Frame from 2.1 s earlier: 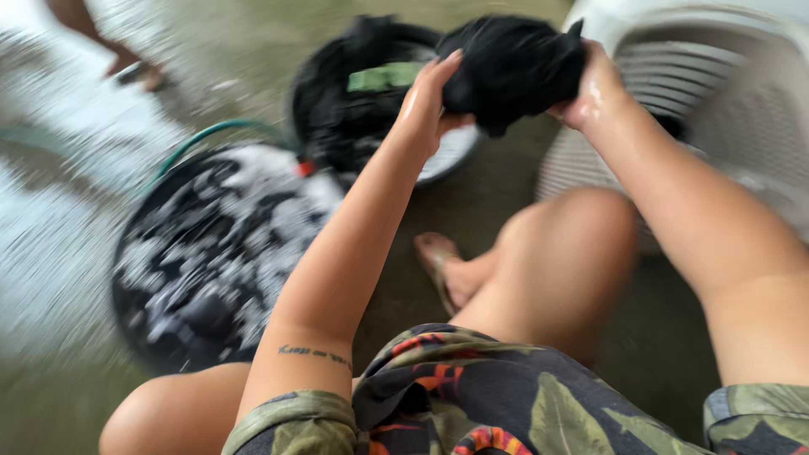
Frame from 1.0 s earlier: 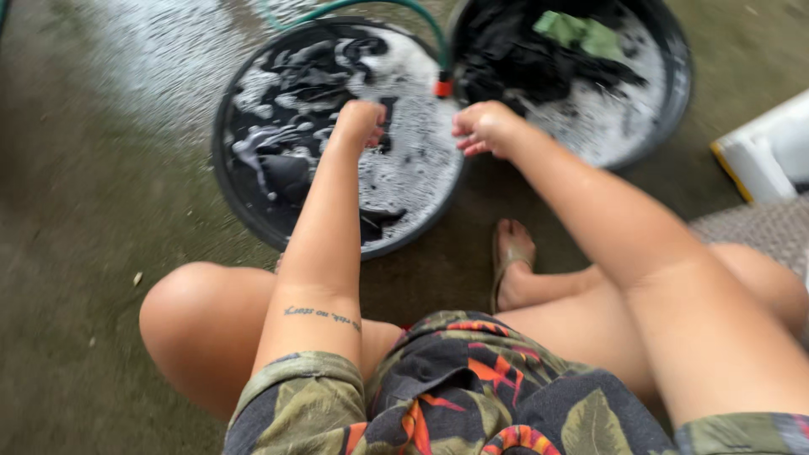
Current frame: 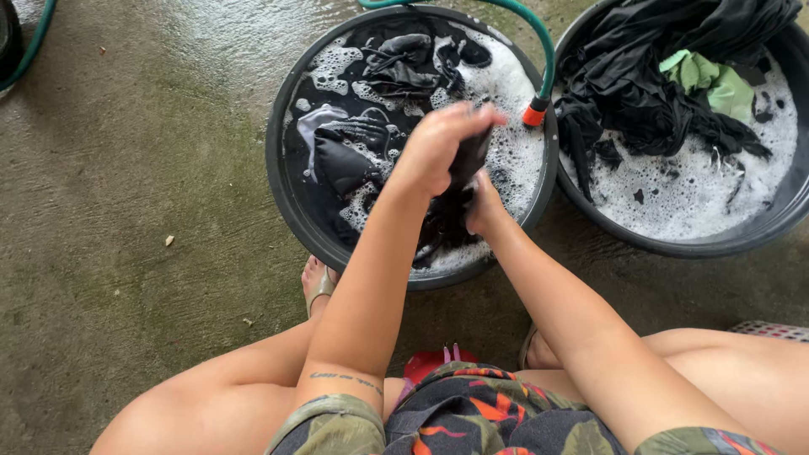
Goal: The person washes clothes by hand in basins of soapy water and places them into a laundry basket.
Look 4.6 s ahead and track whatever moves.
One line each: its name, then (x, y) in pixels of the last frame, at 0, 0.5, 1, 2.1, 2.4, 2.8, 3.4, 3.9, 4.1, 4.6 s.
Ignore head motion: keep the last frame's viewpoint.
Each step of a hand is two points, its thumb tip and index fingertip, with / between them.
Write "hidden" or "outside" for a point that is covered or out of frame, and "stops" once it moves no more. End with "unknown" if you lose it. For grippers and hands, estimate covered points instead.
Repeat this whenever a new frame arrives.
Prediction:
small black cloth: (465, 164) (410, 194) (414, 195) (427, 159) (437, 164) (450, 217) (520, 150) (587, 161) (614, 189) outside
left hand: (480, 120)/(486, 126) (394, 149)/(421, 164) (412, 177)/(428, 180) (412, 139)/(429, 139) (430, 153)/(439, 165) (434, 200)/(432, 200) (504, 123)/(514, 131) (552, 144)/(576, 151) (615, 158)/(612, 181) outside
right hand: (475, 165)/(454, 168) (395, 191)/(416, 200) (415, 168)/(426, 181) (416, 135)/(420, 140) (438, 141)/(445, 153) (464, 200)/(471, 196) (568, 107)/(551, 97) (584, 160)/(599, 160) (650, 151)/(629, 164) outside

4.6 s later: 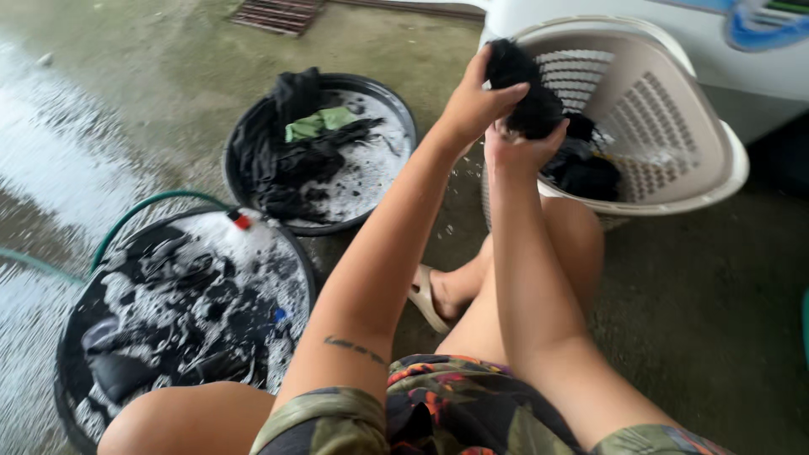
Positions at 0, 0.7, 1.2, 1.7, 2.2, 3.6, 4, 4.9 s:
black garment with blue print: (273, 318) (268, 317) (264, 315) (258, 302) (234, 322) (176, 331) outside (126, 317)
left hand: (515, 91)/(490, 52) (321, 237)/(322, 232) (308, 335)/(292, 335) (277, 296)/(268, 282) (251, 312)/(244, 306) (219, 316)/(213, 316) (186, 310)/(115, 290) (151, 307)/(139, 293)
right hand: (563, 121)/(527, 97) (338, 226)/(334, 232) (305, 292)/(300, 293) (290, 287)/(289, 283) (301, 317)/(276, 296) (245, 297)/(238, 286) (149, 289)/(149, 278) (248, 301)/(238, 276)

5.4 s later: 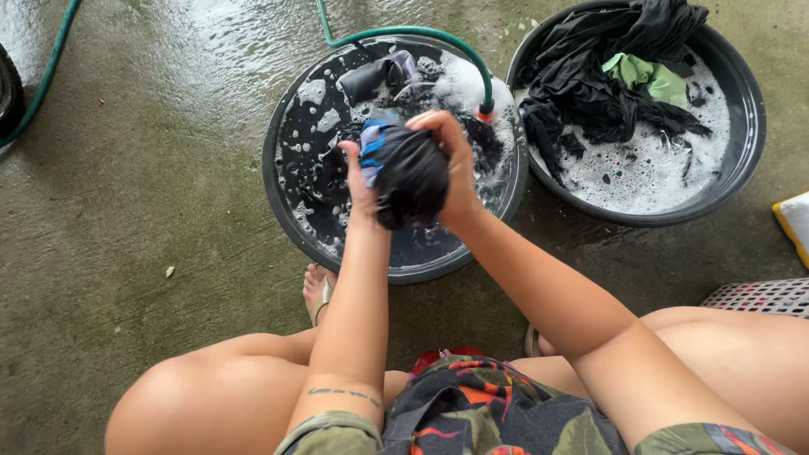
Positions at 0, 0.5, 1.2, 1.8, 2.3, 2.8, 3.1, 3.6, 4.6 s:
black garment with blue print: (404, 174) (486, 132) (533, 157) outside hidden hidden hidden hidden hidden
green hose with orange connector: (404, 30) (404, 30) (404, 30) (404, 30) (404, 30) (404, 30) (425, 62) outside (488, 99)
left hand: (337, 137)/(397, 125) (483, 131)/(467, 111) (538, 109)/(539, 114) outside outside/(777, 218) (526, 123)/(515, 130) (495, 144)/(469, 124) (559, 77)/(546, 64) (566, 211)/(554, 214)
right hand: (411, 150)/(419, 128) (484, 91)/(466, 97) (546, 130)/(531, 141) outside outside (655, 134)/(637, 142) (591, 135)/(576, 143) (574, 176)/(576, 165) (626, 205)/(642, 189)

